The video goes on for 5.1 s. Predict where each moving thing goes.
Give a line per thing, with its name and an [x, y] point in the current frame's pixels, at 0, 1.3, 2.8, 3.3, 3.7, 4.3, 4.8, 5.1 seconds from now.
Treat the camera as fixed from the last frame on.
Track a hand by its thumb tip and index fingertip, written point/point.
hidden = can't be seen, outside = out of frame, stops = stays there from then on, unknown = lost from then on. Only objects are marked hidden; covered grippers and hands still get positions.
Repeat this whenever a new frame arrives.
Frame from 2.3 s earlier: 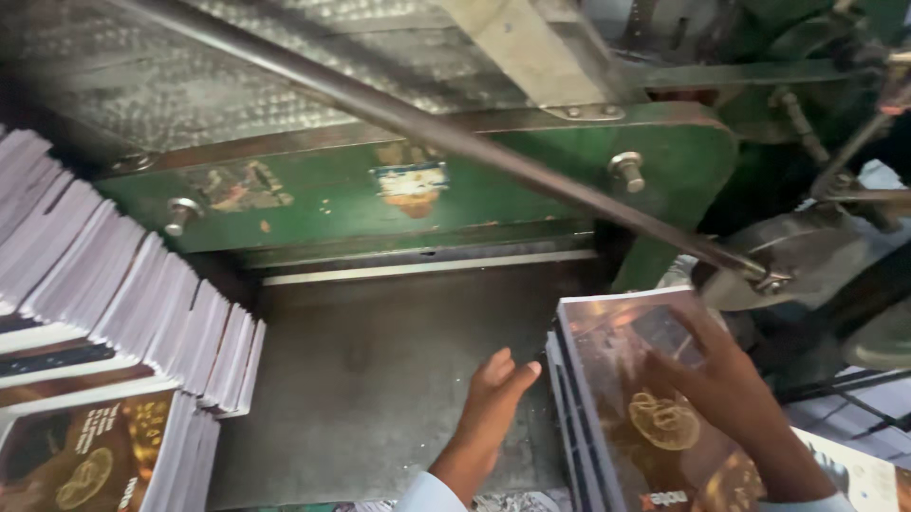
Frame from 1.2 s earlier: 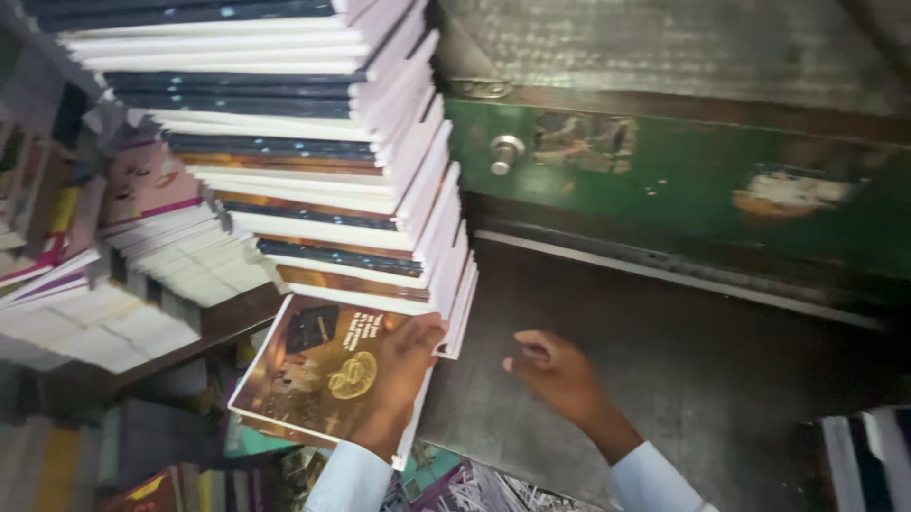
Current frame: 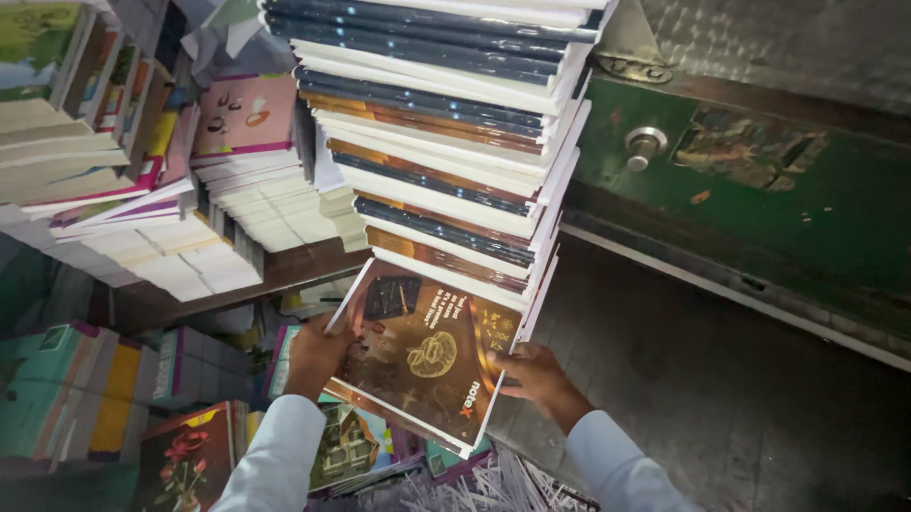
bunch of brown-covered notebooks: [424, 351] [473, 418] [785, 429] [775, 428] stops
left hand: [355, 333]/[343, 320] [452, 424]/[454, 409] [848, 459]/[868, 429] [834, 457]/[826, 400] [732, 415]/[727, 369] [729, 409]/[696, 339] [714, 396]/[716, 372] [711, 387]/[721, 365]
right hand: [492, 356]/[495, 355] [562, 455]/[554, 428] outside/[858, 500] [880, 480]/[906, 441] [872, 484]/[886, 450] [873, 480]/[884, 450] [879, 488]/[881, 460] [880, 492]/[886, 458]

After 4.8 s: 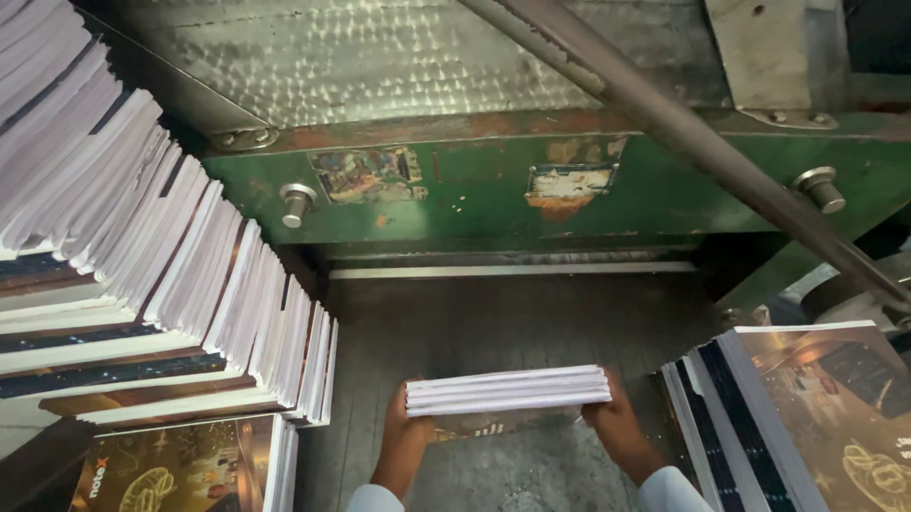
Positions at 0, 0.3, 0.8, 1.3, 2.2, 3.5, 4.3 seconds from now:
bunch of brown-covered notebooks: [508, 398] [510, 395] [502, 393] [495, 393] [489, 379] [520, 313] [513, 286]
left hand: [434, 410]/[433, 385] [429, 403]/[432, 377] [427, 406]/[431, 378] [423, 406]/[425, 380] [440, 381]/[427, 364] [482, 362]/[487, 365] [474, 311]/[478, 316]
right hand: [585, 407]/[580, 384] [587, 410]/[581, 380] [567, 411]/[568, 341] [505, 410]/[492, 371] [513, 386]/[505, 340] [530, 321]/[526, 316] [525, 296]/[523, 294]

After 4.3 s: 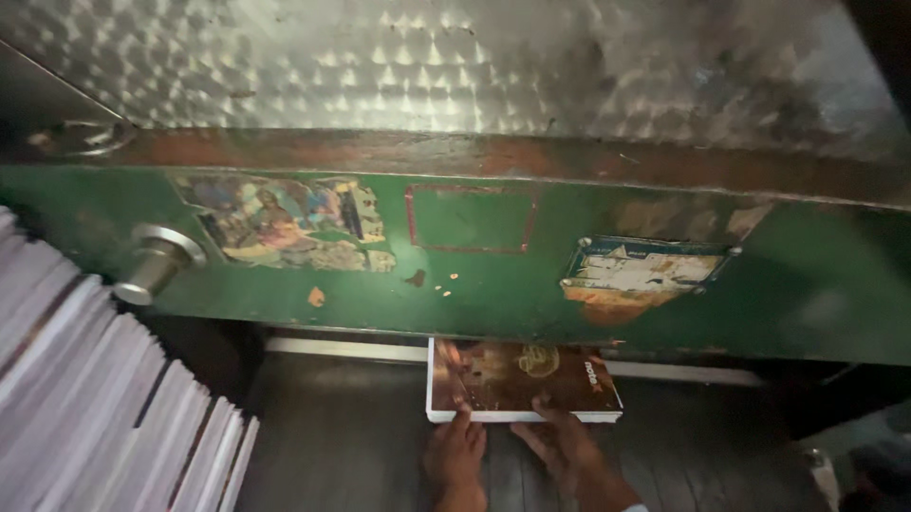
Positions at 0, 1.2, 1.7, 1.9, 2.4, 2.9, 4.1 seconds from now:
bunch of brown-covered notebooks: [521, 378] [509, 362] [494, 368] [502, 369] [517, 376] [509, 409] hidden
left hand: [461, 407]/[465, 413] [470, 364]/[464, 369] [478, 367]/[481, 370] [480, 371]/[486, 374] [514, 385]/[490, 352] [533, 435]/[508, 412] unknown
right hand: [538, 401]/[536, 395] [539, 387]/[530, 366] [545, 372]/[540, 371] [568, 359]/[546, 368] [572, 359]/[542, 360] [607, 399]/[575, 386] unknown

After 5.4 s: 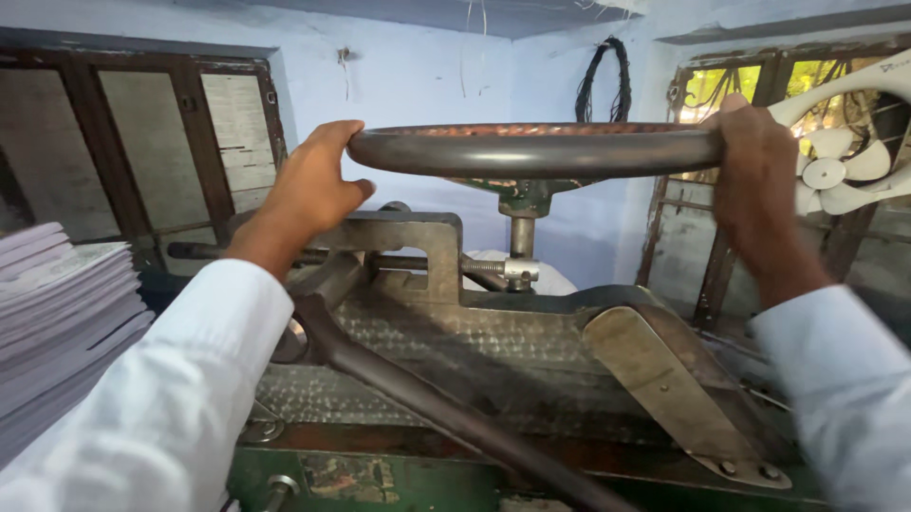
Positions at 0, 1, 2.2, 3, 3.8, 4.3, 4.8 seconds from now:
left hand: [371, 184]/[359, 121] [360, 172]/[357, 122] [398, 168]/[397, 133] [384, 179]/[365, 121] [422, 181]/[421, 125] [549, 187]/[562, 132] [497, 185]/[502, 133]
right hand: [738, 101]/[708, 139] [708, 106]/[686, 146] [544, 185]/[550, 127] [656, 178]/[705, 136] [597, 182]/[594, 133] [690, 167]/[706, 137] [692, 176]/[708, 133]

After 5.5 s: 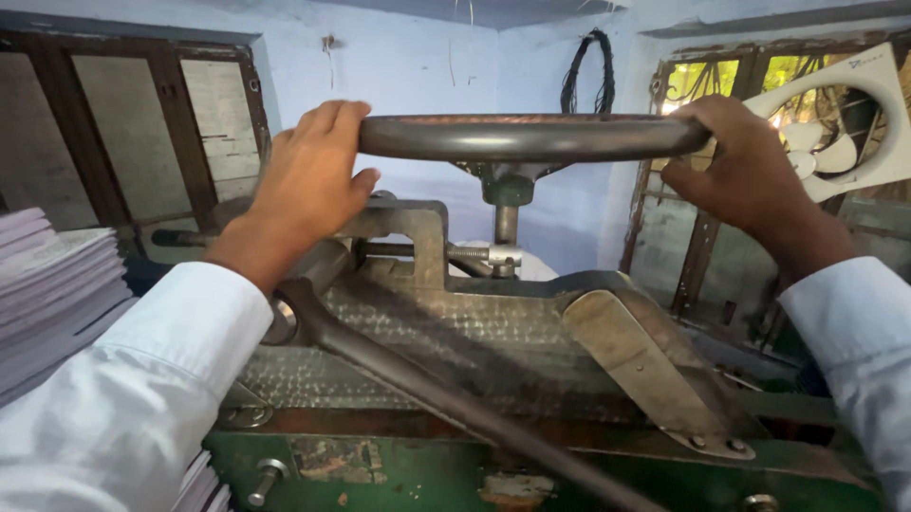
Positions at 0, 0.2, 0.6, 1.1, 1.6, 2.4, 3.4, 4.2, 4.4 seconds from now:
large metal handwheel: [524, 138] [521, 138] [522, 140] [523, 142] [524, 139] [523, 137] [525, 139] [537, 135] [542, 133]
left hand: [371, 175]/[363, 109] [403, 169]/[402, 109] [508, 183]/[514, 130] [407, 169]/[400, 125] [364, 181]/[341, 109] [500, 168]/[509, 123] [439, 170]/[437, 117] [560, 167]/[536, 133] [531, 158]/[517, 129]
right hand: [668, 170]/[677, 120] [668, 167]/[686, 125] [671, 166]/[683, 128] [676, 165]/[684, 130] [671, 169]/[677, 120] [670, 167]/[675, 127] [671, 173]/[670, 119] [711, 108]/[683, 117] [709, 104]/[693, 117]

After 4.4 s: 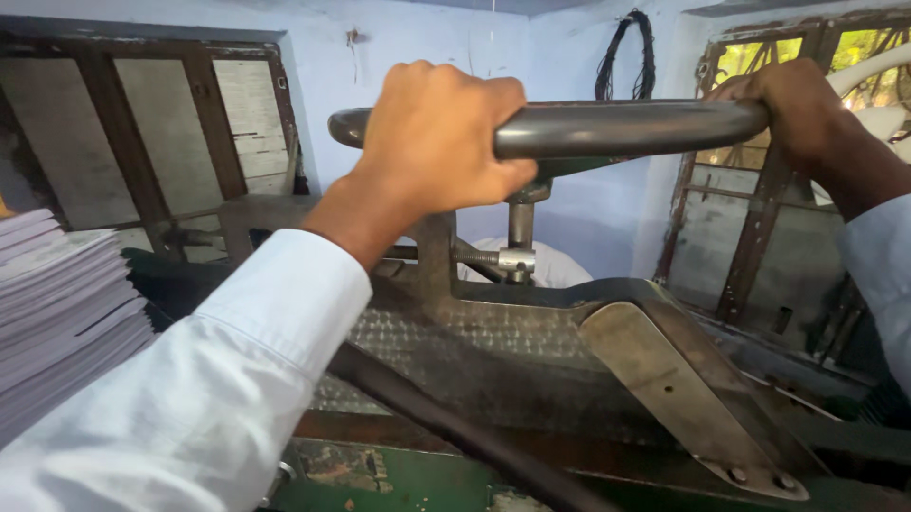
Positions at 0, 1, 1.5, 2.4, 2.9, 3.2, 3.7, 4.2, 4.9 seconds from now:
left hand: [521, 160]/[504, 127] [432, 160]/[406, 149] [392, 159]/[382, 138] [548, 182]/[533, 133] [579, 170]/[567, 135] [578, 175]/[558, 143] [558, 177]/[532, 150] [525, 174]/[504, 145] [456, 164]/[431, 146]
right hand: [748, 92]/[729, 108] [735, 87]/[716, 105] [711, 70]/[706, 116] [718, 103]/[711, 113] [725, 93]/[705, 112] [730, 99]/[731, 118] [741, 84]/[720, 102] [763, 88]/[742, 98] [768, 49]/[745, 96]

